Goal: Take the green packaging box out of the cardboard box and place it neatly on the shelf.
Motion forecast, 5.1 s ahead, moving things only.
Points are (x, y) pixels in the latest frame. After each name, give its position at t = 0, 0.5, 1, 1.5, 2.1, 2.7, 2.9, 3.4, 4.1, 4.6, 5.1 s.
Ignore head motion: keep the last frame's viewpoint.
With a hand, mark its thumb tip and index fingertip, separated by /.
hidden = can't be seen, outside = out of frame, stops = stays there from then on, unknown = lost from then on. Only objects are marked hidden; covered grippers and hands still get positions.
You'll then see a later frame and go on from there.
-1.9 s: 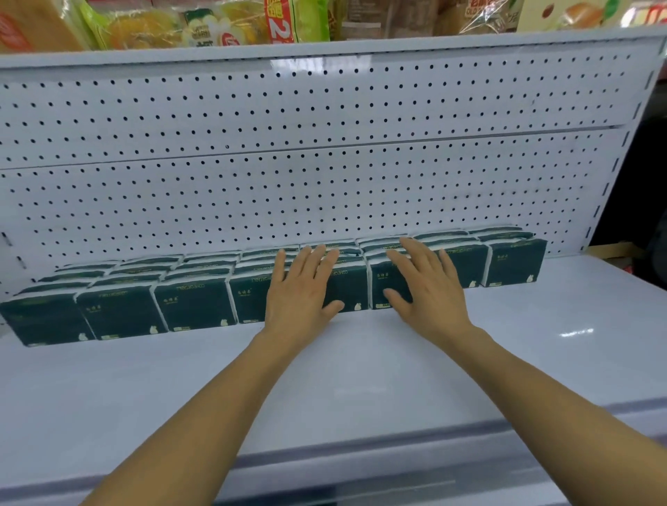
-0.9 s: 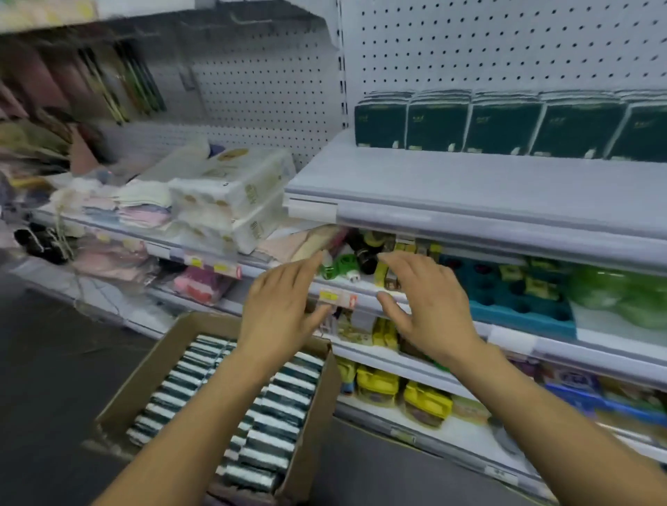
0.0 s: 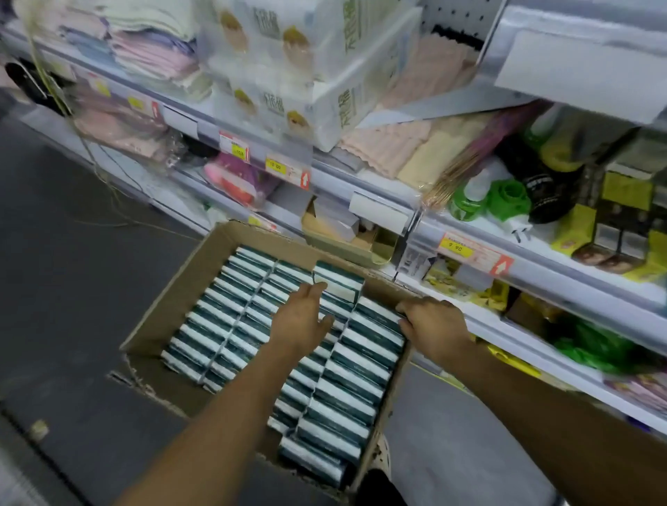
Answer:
green tissue pack: (338, 281) (346, 282) (328, 274) (367, 358) outside hidden hidden hidden hidden hidden hidden
green tissue pack: (379, 315) (374, 312) (383, 295) (458, 368) hidden hidden hidden hidden hidden hidden hidden
left hand: (331, 312)/(323, 279) (334, 292)/(344, 265) (329, 282)/(314, 278) (402, 340)/(379, 322) unknown
right hand: (399, 314)/(398, 310) (399, 317)/(395, 318) (411, 295)/(413, 303) (509, 377)/(524, 400) unknown

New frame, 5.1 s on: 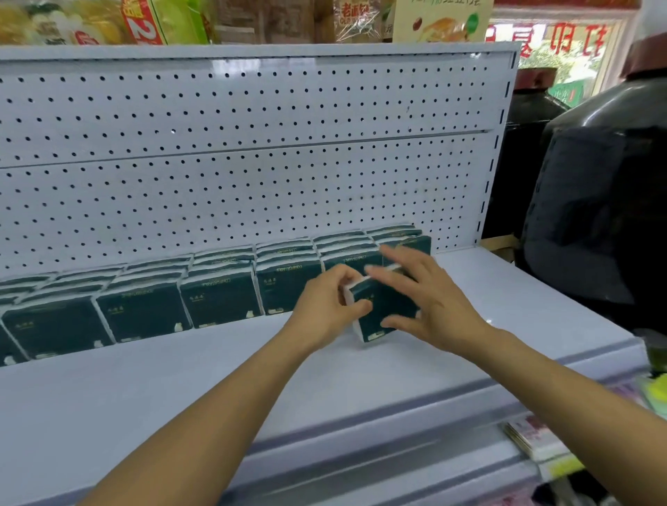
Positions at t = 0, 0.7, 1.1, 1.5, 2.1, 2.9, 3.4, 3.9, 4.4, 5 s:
green tissue pack: (380, 306) (409, 270) (404, 267) (411, 268) (411, 268) hidden hidden hidden hidden hidden
left hand: (372, 302)/(362, 281) (351, 272)/(345, 243) (348, 269)/(345, 245) (351, 273)/(339, 233) outside unknown
right hand: (383, 321)/(371, 266) (415, 271)/(412, 243) (409, 271)/(404, 244) (400, 277)/(399, 245) outside/(316, 505) outside outside outside outside outside

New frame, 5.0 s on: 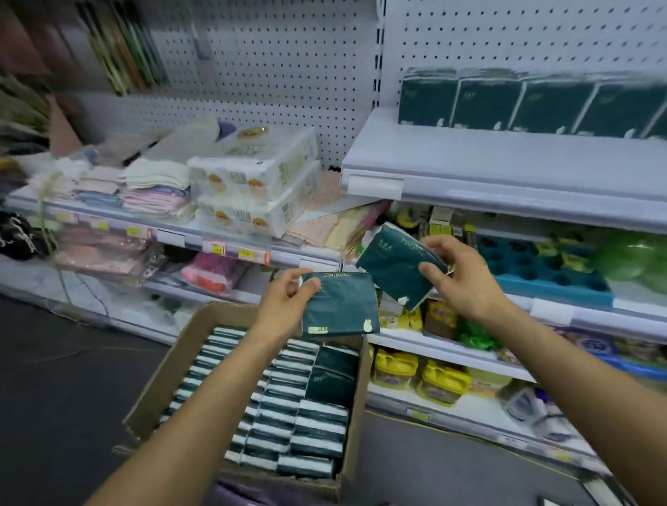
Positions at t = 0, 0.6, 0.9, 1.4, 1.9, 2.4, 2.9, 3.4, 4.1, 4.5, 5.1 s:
green tissue pack: (401, 265) (491, 119) (455, 123) (424, 107) stops
green tissue pack: (340, 304) (419, 155) (413, 133) (405, 124) (407, 121) (486, 119) (482, 109) stops
left hand: (317, 278)/(314, 271) (392, 122)/(392, 120) (387, 103)/(389, 104) (385, 99)/(387, 102) (390, 102)/(388, 96) (421, 99)/(410, 72) (428, 108)/(428, 72) (440, 103)/(436, 62) (382, 214)/(362, 170) (315, 309)/(298, 264) (321, 368)/(314, 340)
right hand: (422, 262)/(417, 247) (517, 106)/(507, 88) (469, 129)/(468, 100) (439, 115)/(440, 89) (437, 77)/(437, 65) (486, 130)/(490, 92) (486, 118)/(490, 85) (482, 109)/(494, 73) (410, 202)/(413, 163) (344, 305)/(348, 271) (345, 350)/(340, 332)

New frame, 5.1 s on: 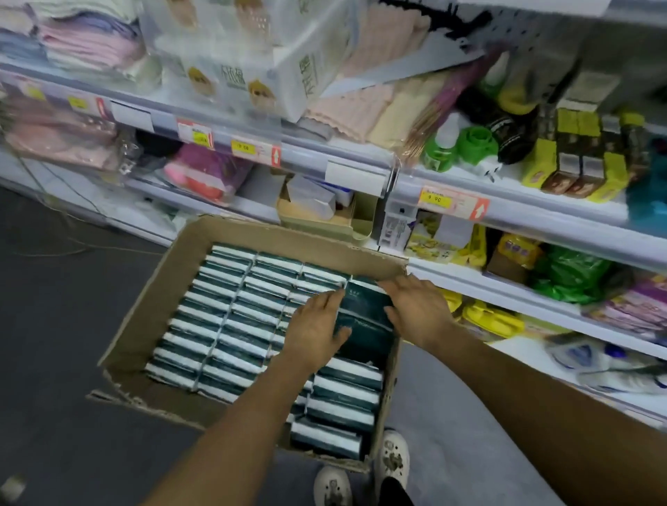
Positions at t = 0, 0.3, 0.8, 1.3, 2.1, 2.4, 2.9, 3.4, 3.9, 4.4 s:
green tissue pack: (367, 300) (363, 300) (353, 301) (419, 232) hidden outside outside outside outside outside
green tissue pack: (364, 339) (363, 339) (348, 333) (348, 290) hidden outside outside outside outside outside
left hand: (350, 323)/(341, 284) (350, 334)/(353, 302) (331, 340)/(328, 328) (331, 269)/(326, 252) unknown
right hand: (385, 303)/(378, 277) (379, 307)/(377, 282) (365, 306)/(369, 287) (424, 244)/(441, 213) unknown

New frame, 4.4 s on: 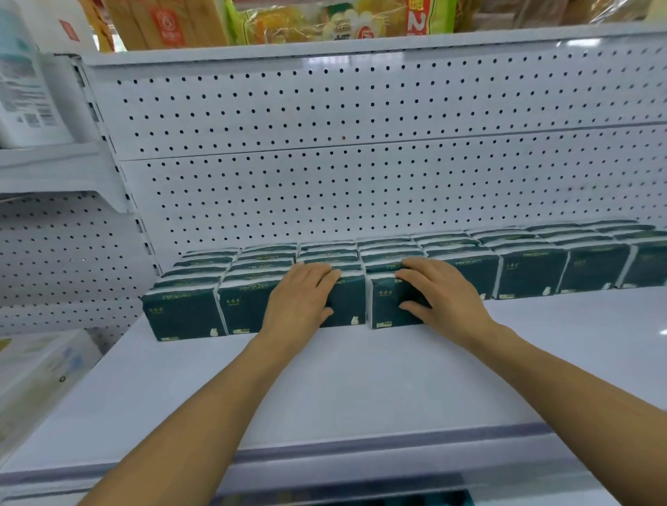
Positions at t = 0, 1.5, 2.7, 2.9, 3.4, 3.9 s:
left hand: (324, 328)/(329, 283) outside outside outside outside outside
right hand: (406, 307)/(403, 274) outside outside outside outside outside

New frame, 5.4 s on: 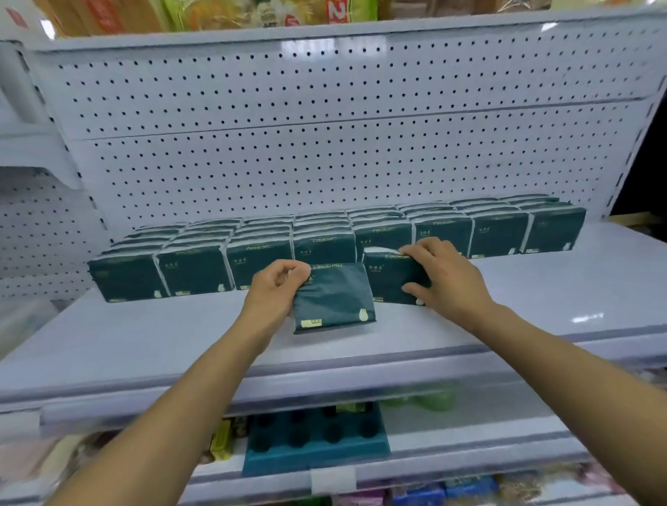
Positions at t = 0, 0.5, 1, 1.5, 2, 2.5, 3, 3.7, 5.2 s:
green tissue pack: (397, 276) (384, 252) (392, 246) (392, 246) (392, 246) (392, 246) (392, 246) (392, 246) hidden
green tissue pack: (333, 296) (332, 278) (377, 273) (441, 268) (452, 256) (450, 251) (447, 248) (474, 239) hidden
left hand: (306, 261)/(311, 268) (309, 250)/(314, 256) (364, 247)/(364, 240) (387, 240)/(385, 223) (382, 258)/(385, 220) (380, 258)/(383, 222) (383, 256)/(384, 218) (377, 297)/(354, 255) outside
right hand: (405, 283)/(403, 246) (395, 261)/(393, 230) (372, 285)/(368, 235) (454, 269)/(444, 242) (457, 268)/(455, 230) (450, 261)/(444, 229) (439, 258)/(440, 224) (421, 281)/(425, 242) outside

